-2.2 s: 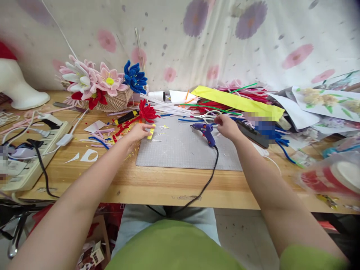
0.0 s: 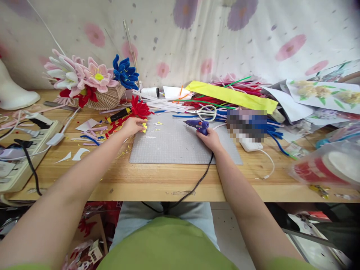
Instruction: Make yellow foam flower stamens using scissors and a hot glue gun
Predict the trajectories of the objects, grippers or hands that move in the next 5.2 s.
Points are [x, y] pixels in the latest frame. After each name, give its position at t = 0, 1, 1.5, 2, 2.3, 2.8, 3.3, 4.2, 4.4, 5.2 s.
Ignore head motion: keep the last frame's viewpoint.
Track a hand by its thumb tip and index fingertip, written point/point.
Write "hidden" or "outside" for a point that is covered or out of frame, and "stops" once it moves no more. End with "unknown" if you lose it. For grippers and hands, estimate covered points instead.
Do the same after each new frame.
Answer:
left hand: [148, 129]/[147, 122] [143, 127]/[145, 122] [137, 127]/[141, 123] [140, 128]/[141, 125] [143, 130]/[143, 125] [141, 134]/[138, 126] [142, 130]/[142, 130] [125, 124]/[130, 130] [129, 125]/[131, 128] [139, 130]/[140, 132]
right hand: [197, 132]/[199, 134] [197, 132]/[199, 134] [197, 132]/[199, 134] [196, 132]/[199, 134] [196, 132]/[200, 135] [197, 132]/[199, 134] [197, 132]/[200, 134] [199, 132]/[209, 124] [199, 133]/[209, 132] [159, 135]/[159, 131]

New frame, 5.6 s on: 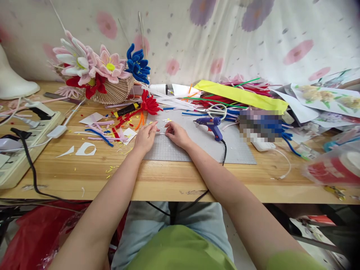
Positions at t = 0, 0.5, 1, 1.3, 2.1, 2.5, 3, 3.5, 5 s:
blue hot glue gun: [210, 124] [210, 124] [210, 124] [210, 124] [212, 125] [213, 121] [199, 128] stops
short thin white stick: [161, 134] [161, 134] [167, 134] [169, 133] [174, 128] [178, 134] stops
left hand: [156, 127]/[158, 123] [159, 130]/[160, 125] [158, 128]/[158, 118] [169, 135]/[167, 129] [174, 128]/[173, 132] [178, 134]/[178, 137] [173, 134]/[174, 136] stops
right hand: [167, 135]/[165, 129] [171, 132]/[171, 127] [174, 133]/[176, 127] [174, 131]/[176, 127] [212, 127]/[213, 121] [205, 129]/[206, 129] [194, 133]/[198, 136] [192, 134]/[196, 135] [192, 133]/[198, 138]

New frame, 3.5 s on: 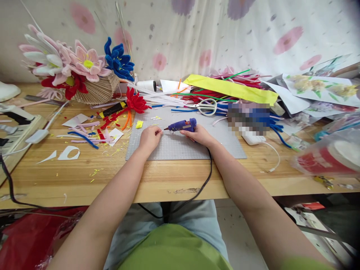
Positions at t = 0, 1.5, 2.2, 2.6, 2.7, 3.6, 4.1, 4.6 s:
blue hot glue gun: [184, 126] [184, 125] [184, 126] [188, 123] [193, 119] [200, 120] stops
fringed yellow foam strip: [139, 124] [139, 124] [139, 124] [139, 124] [139, 124] [139, 124] [139, 124] [169, 131]
short thin white stick: [163, 130] [164, 130] [163, 130] [162, 131] [162, 129] [130, 115] [125, 117] [154, 125]
left hand: [162, 132]/[163, 135] [162, 132]/[162, 135] [161, 132]/[163, 135] [161, 131]/[162, 134] [160, 130]/[161, 132] [130, 117]/[130, 119] [125, 115]/[127, 117] [154, 125]/[155, 126]
right hand: [179, 132]/[183, 132] [179, 131]/[187, 135] [179, 132]/[187, 137] [183, 128]/[187, 130] [187, 124]/[191, 128] [156, 125]/[153, 119] [140, 120]/[139, 114] [169, 131]/[169, 120]

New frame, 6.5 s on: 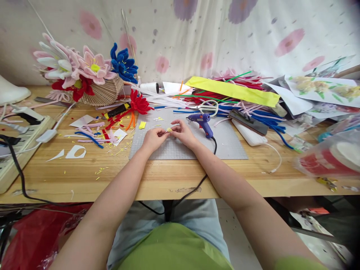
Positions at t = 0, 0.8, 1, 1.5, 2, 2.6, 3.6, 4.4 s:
left hand: [170, 134]/[168, 135] [165, 126]/[166, 127] [168, 130]/[169, 131] [167, 126]/[166, 127] [168, 127]/[167, 130] [171, 131]/[168, 130] [169, 127]/[168, 129] [167, 127]/[164, 128]

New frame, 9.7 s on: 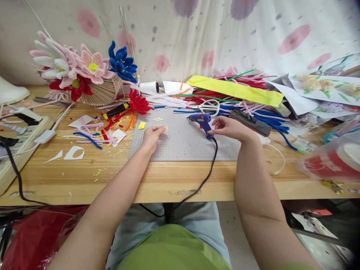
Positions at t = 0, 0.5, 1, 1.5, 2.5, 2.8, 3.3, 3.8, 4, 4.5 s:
blue hot glue gun: [202, 121] [197, 119] [190, 124] [186, 127] [186, 126] [186, 126] [186, 127] [193, 122] [198, 119] [195, 121]
right hand: [207, 133]/[210, 128] [191, 126]/[193, 127] [183, 130]/[186, 132] [180, 134]/[181, 133] [180, 133]/[183, 133] [180, 132]/[184, 133] [180, 134]/[183, 134] [186, 128]/[190, 128] [190, 123]/[194, 126] [193, 116]/[202, 106]

